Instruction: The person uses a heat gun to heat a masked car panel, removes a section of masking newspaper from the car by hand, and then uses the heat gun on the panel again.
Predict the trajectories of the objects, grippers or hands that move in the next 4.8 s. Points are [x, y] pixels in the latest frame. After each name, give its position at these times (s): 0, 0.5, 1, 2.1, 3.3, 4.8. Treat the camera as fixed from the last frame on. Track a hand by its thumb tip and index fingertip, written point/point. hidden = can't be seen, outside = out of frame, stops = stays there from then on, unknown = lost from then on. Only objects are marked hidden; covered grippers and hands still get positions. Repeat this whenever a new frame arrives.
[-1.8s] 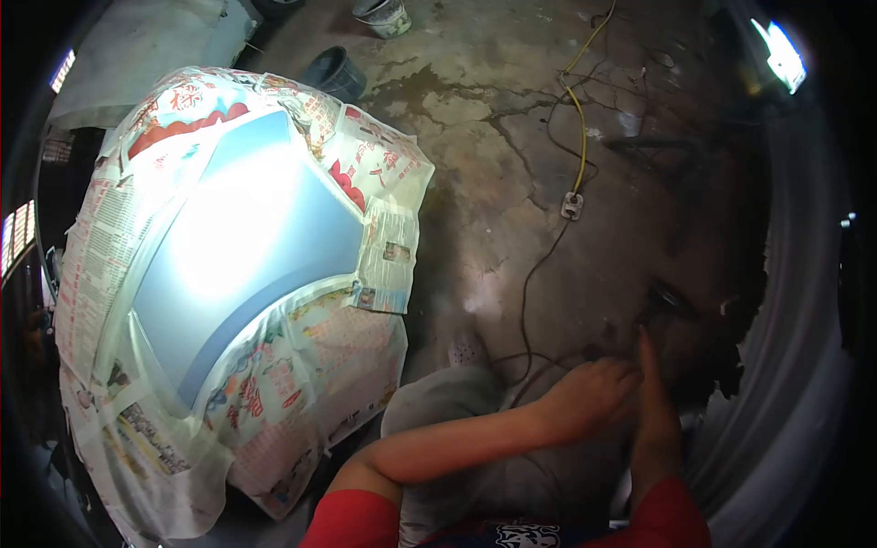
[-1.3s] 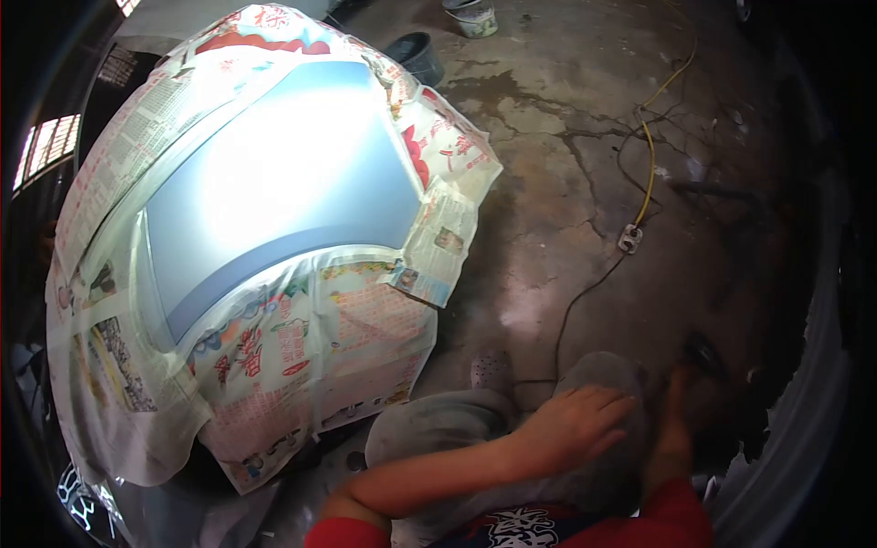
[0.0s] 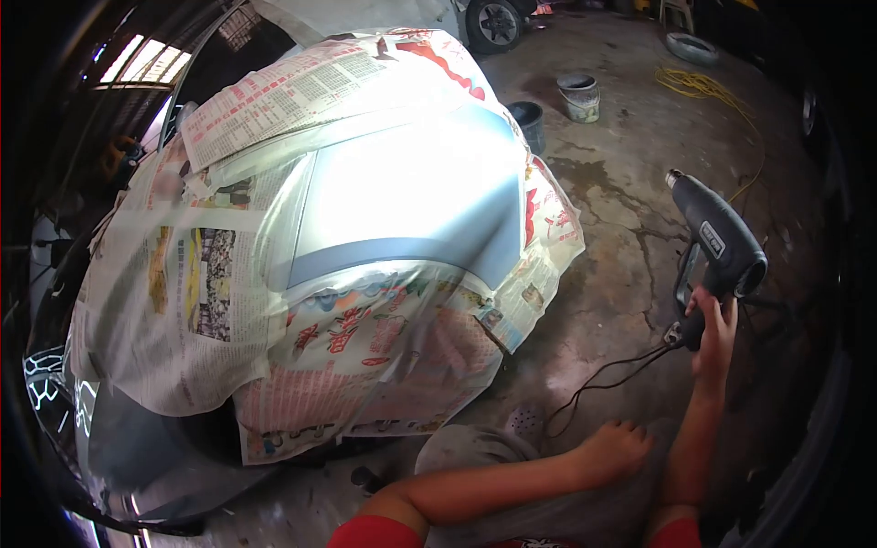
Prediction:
black heat gun: [715, 247] [713, 193] [679, 194] [639, 301] [438, 425] [99, 390]
left hand: [636, 462]/[643, 442] [615, 475]/[626, 461] [612, 468]/[626, 449] [602, 491]/[604, 484] [604, 486]/[602, 481] [619, 468]/[628, 460]
right hand: [701, 297]/[705, 277] [702, 223]/[694, 208] [674, 219]/[664, 212] [620, 334]/[616, 322] [499, 476]/[485, 415] [514, 420]/[509, 291]

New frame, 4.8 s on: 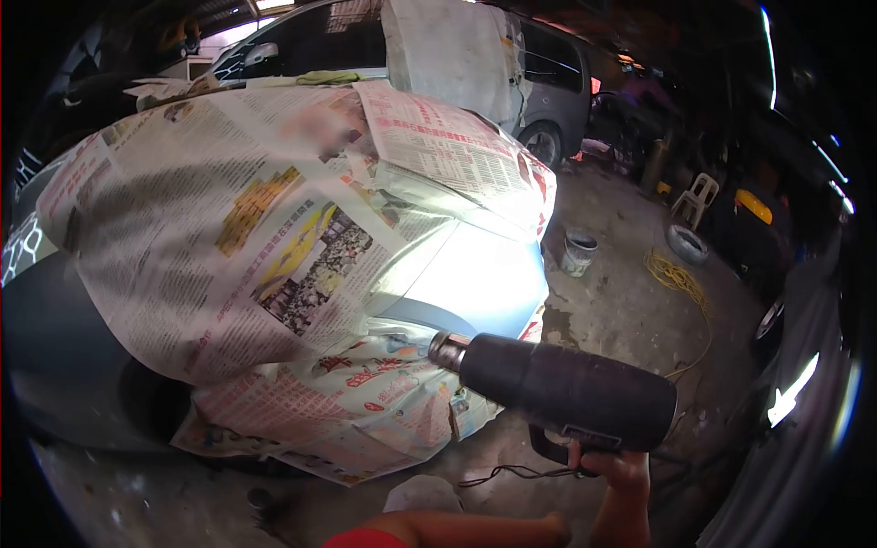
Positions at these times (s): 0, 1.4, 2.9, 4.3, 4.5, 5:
black heat gun: [569, 397] [627, 292] [579, 403] [579, 424] [570, 422] [585, 405]
left hand: [540, 547]/[547, 543] outside/[543, 546] outside outside outside outside
right hand: [581, 464]/[594, 394] [636, 309]/[629, 306] [569, 444]/[571, 427] [571, 436]/[568, 434] [572, 440]/[567, 437] [589, 432]/[583, 424]

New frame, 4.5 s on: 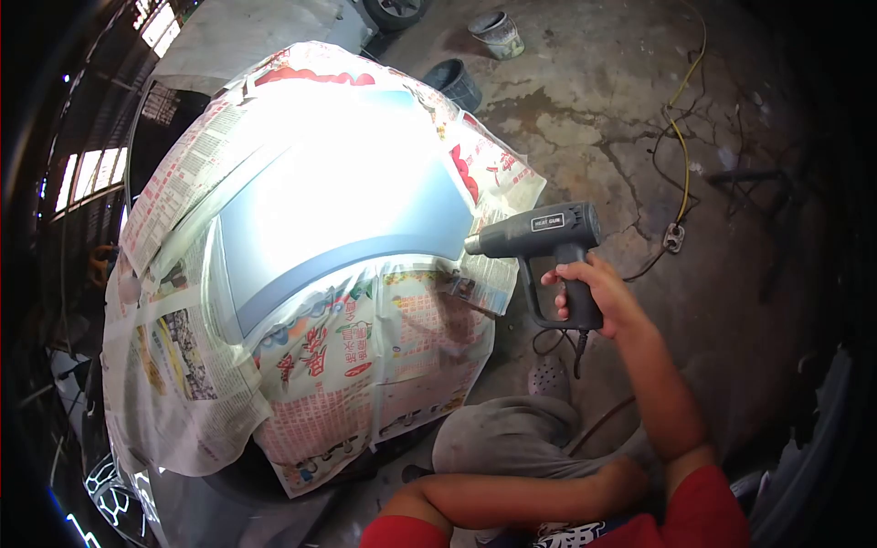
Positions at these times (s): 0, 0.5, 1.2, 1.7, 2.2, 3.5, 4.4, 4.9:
black heat gun: [548, 240] [535, 215] [523, 133] [469, 46] [456, 42] [541, 100] [509, 243] [730, 210]
left hand: [638, 505]/[621, 495] [632, 456]/[627, 453] [635, 426]/[634, 421] [636, 412]/[636, 409] [636, 418]/[636, 414] [635, 427]/[638, 420] [635, 439]/[634, 433] [631, 443]/[629, 440]
right hand: [564, 265]/[563, 260] [558, 253]/[554, 240] [537, 161]/[537, 154] [464, 61]/[468, 63] [467, 66]/[468, 64] [540, 155]/[540, 137] [543, 312]/[514, 262] [733, 261]/[730, 236]

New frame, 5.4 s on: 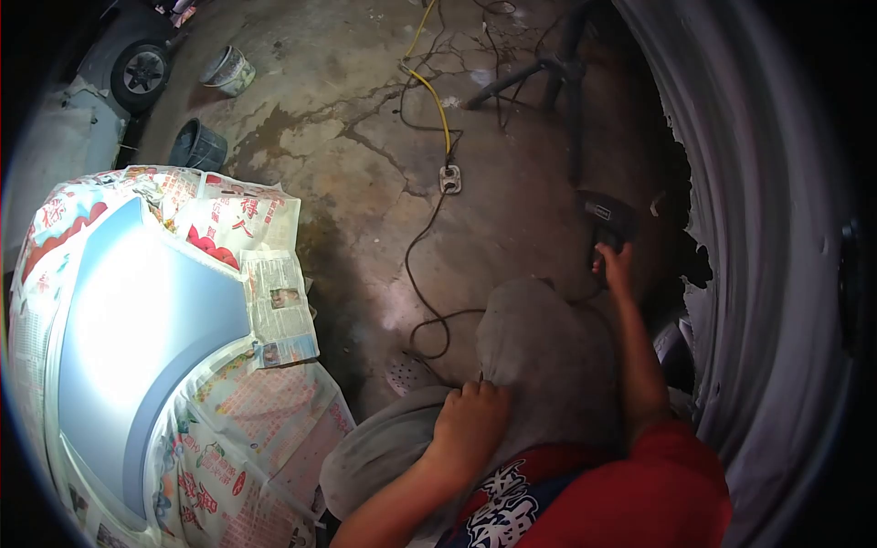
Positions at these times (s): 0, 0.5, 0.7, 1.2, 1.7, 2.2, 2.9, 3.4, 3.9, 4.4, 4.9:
black heat gun: [604, 219] [592, 223] [590, 225] [587, 231] stops
small piece of masking newspaper: [279, 307] [279, 307] [279, 307] [279, 307] [275, 306] [275, 301] [272, 302] [269, 303] [269, 304] [262, 292] [266, 293]
left hand: [497, 410]/[492, 403] [434, 426]/[423, 403] [399, 449]/[385, 428] [300, 414]/[294, 398] [266, 390]/[260, 378] [265, 396]/[259, 380] [265, 383]/[255, 371] [265, 378]/[244, 374] [267, 381]/[255, 373] [261, 376]/[255, 356] [260, 377]/[250, 359]
right hand: [599, 240]/[607, 234] [582, 243]/[599, 232] [577, 251]/[592, 234] [523, 229]/[531, 203] [267, 369]/[257, 364] [260, 370]/[258, 367] [257, 359]/[254, 358] [261, 363]/[259, 361] [264, 353]/[256, 352] [250, 343]/[254, 336] [257, 343]/[259, 340]

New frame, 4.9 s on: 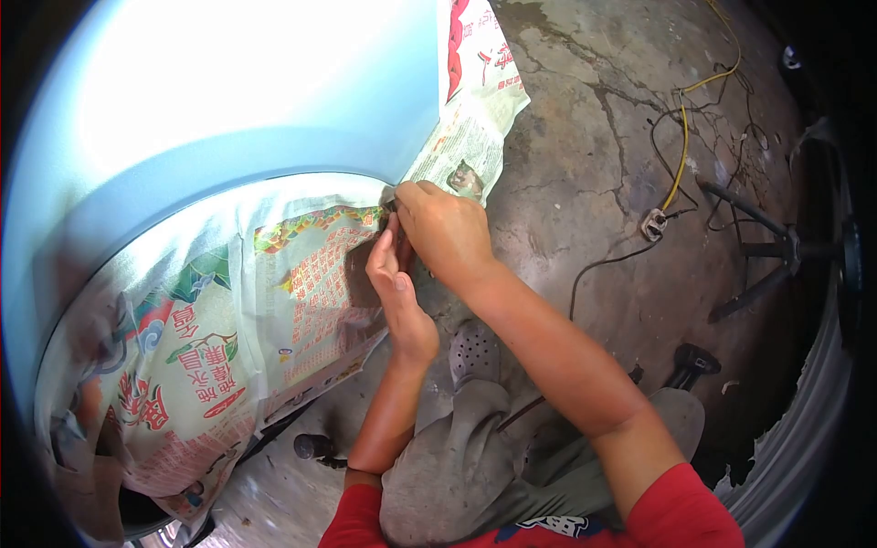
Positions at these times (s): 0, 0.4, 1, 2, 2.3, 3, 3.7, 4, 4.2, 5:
small piece of masking newspaper: [460, 159] [464, 157] [466, 157] [514, 140] [495, 143] [487, 151] [487, 151] [487, 151] [481, 168] [465, 172]
left hand: [397, 275]/[383, 227] [403, 270]/[379, 222] [412, 266]/[382, 220] [457, 291]/[461, 262] [458, 295]/[461, 270] [432, 297]/[438, 276] [432, 292]/[439, 274] [453, 288]/[454, 267] [478, 263]/[476, 239] [475, 251]/[468, 223]
right hand: [408, 211]/[416, 210] [407, 207]/[418, 209] [434, 207]/[442, 207] [504, 185]/[508, 187] [473, 189]/[476, 189] [450, 223]/[444, 190] [449, 219]/[438, 195] [501, 176]/[498, 166] [477, 123]/[476, 111] [477, 116]/[473, 109]

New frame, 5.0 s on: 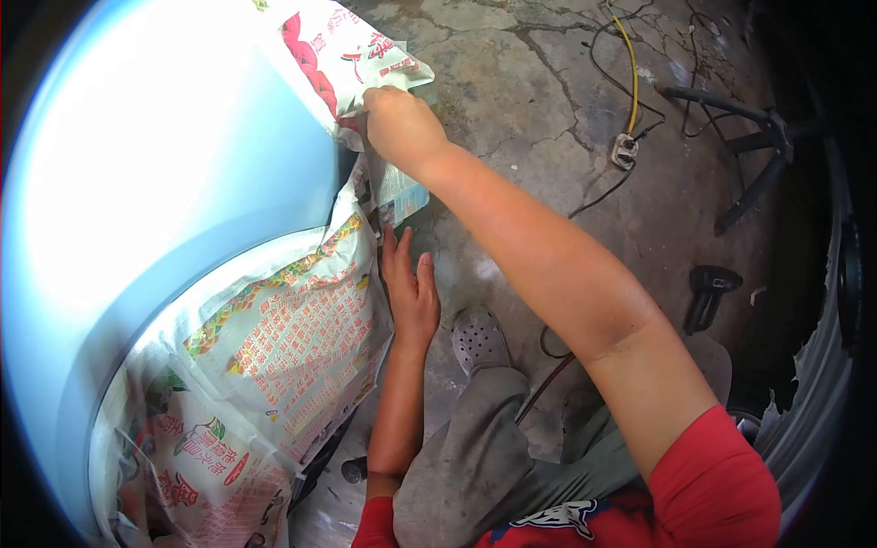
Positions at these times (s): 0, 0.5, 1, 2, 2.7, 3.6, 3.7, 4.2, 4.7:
small piece of masking newspaper: [395, 175] [410, 154] [394, 158] [420, 191] [527, 223] [565, 197] [595, 194] [676, 247] [633, 228]
left hand: [424, 256]/[409, 230] [433, 248]/[402, 223] [418, 230]/[382, 214] [440, 240]/[442, 229] [447, 151]/[435, 131] [582, 183]/[566, 148] [622, 217]/[614, 184] [704, 334]/[721, 277] [679, 297]/[670, 235]
right hand: [376, 119]/[372, 113] [439, 122]/[430, 107] [388, 130]/[390, 121] [433, 142]/[429, 134] [572, 201]/[569, 197] [636, 312]/[630, 233] [665, 301]/[644, 226] [751, 223]/[695, 211] [725, 229]/[658, 208]

